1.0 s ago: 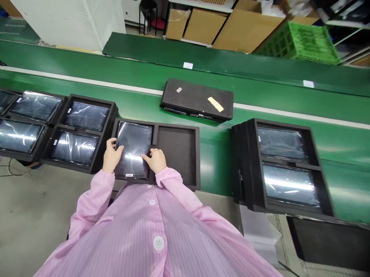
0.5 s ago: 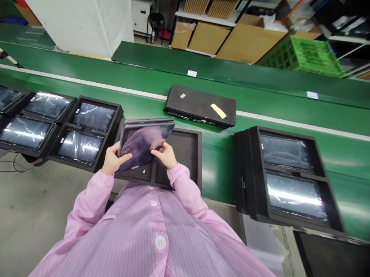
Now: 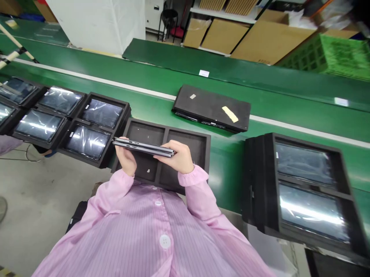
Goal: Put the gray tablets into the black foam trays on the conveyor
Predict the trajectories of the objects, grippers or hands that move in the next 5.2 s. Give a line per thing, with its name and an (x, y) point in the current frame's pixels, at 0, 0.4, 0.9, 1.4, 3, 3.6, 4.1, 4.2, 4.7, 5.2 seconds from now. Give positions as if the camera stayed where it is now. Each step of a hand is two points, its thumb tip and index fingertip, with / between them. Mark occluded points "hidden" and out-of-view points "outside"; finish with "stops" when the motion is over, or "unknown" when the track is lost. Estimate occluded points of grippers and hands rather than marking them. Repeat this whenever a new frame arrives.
gray tablet in clear film: (143, 149) (154, 144) (163, 150) (171, 141) (159, 155) (152, 158) (145, 138) (146, 138) (146, 133) (145, 134)
gray tablet in clear film: (145, 144) (159, 144) (168, 150) (178, 139) (164, 155) (159, 156) (149, 137) (151, 138) (151, 133) (150, 134)
left hand: (116, 145)/(123, 140) (148, 115)/(159, 117) (163, 123)/(171, 122) (169, 116)/(173, 115) (158, 131)/(170, 132) (143, 123)/(150, 129) (141, 102)/(150, 108) (143, 103)/(152, 108) (143, 96)/(149, 103) (140, 98)/(148, 103)
right hand: (153, 156)/(160, 153) (144, 175)/(158, 161) (168, 158)/(170, 160) (180, 151)/(177, 143) (163, 161)/(167, 160) (150, 181)/(162, 174) (145, 170)/(151, 162) (149, 161)/(152, 157) (150, 152)/(152, 151) (151, 155)/(152, 154)

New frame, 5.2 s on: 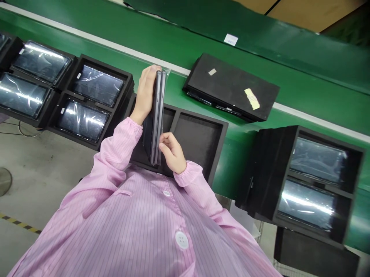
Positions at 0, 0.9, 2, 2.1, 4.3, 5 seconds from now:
gray tablet in clear film: (154, 119) (146, 130) (164, 133) (168, 131) (187, 116) (189, 127)
gray tablet in clear film: (160, 119) (153, 130) (173, 131) (179, 129) (203, 110) (212, 113)
left hand: (152, 64)/(161, 74) (135, 87)/(151, 107) (157, 89)/(166, 104) (162, 90)/(169, 102) (191, 85)/(189, 100) (191, 77)/(163, 100)
right hand: (159, 144)/(161, 143) (145, 159)/(149, 137) (174, 158)/(170, 134) (180, 152)/(174, 135) (212, 130)/(198, 131) (231, 131)/(204, 139)

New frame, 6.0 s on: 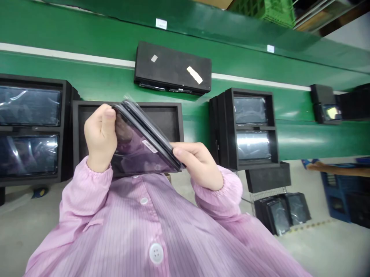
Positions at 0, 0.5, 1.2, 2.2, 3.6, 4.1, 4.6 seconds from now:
gray tablet in clear film: (139, 145) (146, 147) (151, 150) (155, 137) (151, 149) (151, 164) (169, 178)
gray tablet in clear film: (153, 133) (158, 138) (162, 143) (171, 131) (161, 147) (165, 165) (185, 177)
left hand: (110, 110)/(110, 130) (127, 120)/(125, 131) (132, 121)/(134, 131) (153, 104)/(134, 121) (138, 115)/(125, 131) (132, 125)/(149, 130) (158, 117)/(172, 128)
right hand: (170, 149)/(159, 161) (169, 154)/(175, 172) (173, 164)/(163, 169) (177, 146)/(176, 158) (171, 176)/(157, 168) (168, 198)/(158, 163) (173, 204)/(180, 173)

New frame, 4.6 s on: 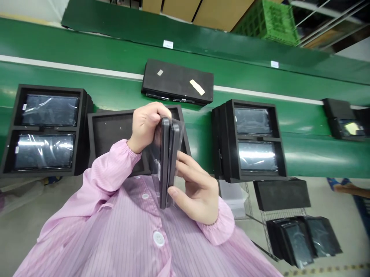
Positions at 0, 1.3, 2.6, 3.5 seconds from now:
gray tablet in clear film: (161, 162) (162, 135) (164, 142) (175, 143)
gray tablet in clear film: (173, 162) (171, 133) (171, 142) (187, 145)
left hand: (151, 112)/(166, 126) (153, 87)/(165, 91) (178, 109)/(178, 104) (197, 134)/(195, 116)
right hand: (164, 186)/(168, 158) (156, 170)/(170, 144) (167, 131)/(170, 102) (192, 134)/(181, 108)

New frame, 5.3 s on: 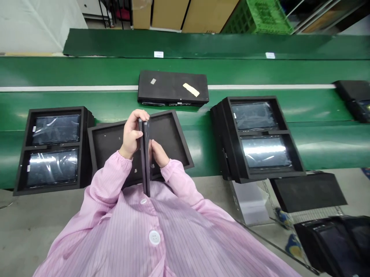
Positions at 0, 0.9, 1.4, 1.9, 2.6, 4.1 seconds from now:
gray tablet in clear film: (142, 157) (124, 142) (120, 136) (130, 142) (119, 153) (131, 137)
gray tablet in clear film: (147, 157) (153, 142) (153, 138) (156, 143) (180, 138) (168, 151)
left hand: (146, 134)/(143, 120) (145, 159)/(141, 153) (143, 156)/(142, 148) (146, 161)/(145, 151) (113, 153)/(113, 151) (122, 162)/(119, 161)
right hand: (150, 138)/(146, 140) (170, 134)/(170, 132) (130, 202)/(125, 200) (184, 140)/(183, 134) (187, 139)/(190, 142) (112, 212)/(117, 212)

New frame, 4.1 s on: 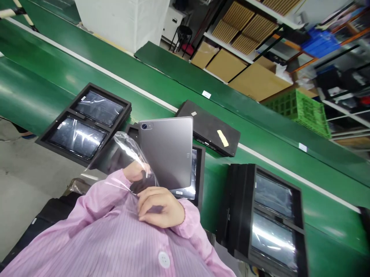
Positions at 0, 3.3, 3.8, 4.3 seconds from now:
gray tablet in clear film: (166, 152) (160, 147) stops
stack of black foam trays with tablets: (271, 219) (271, 210) (269, 209) (267, 208)
left hand: (151, 171)/(148, 168) (182, 158)/(176, 152) (175, 157)/(169, 153) (162, 156)/(159, 151)
right hand: (137, 218)/(141, 220) (292, 268)/(289, 268) unknown

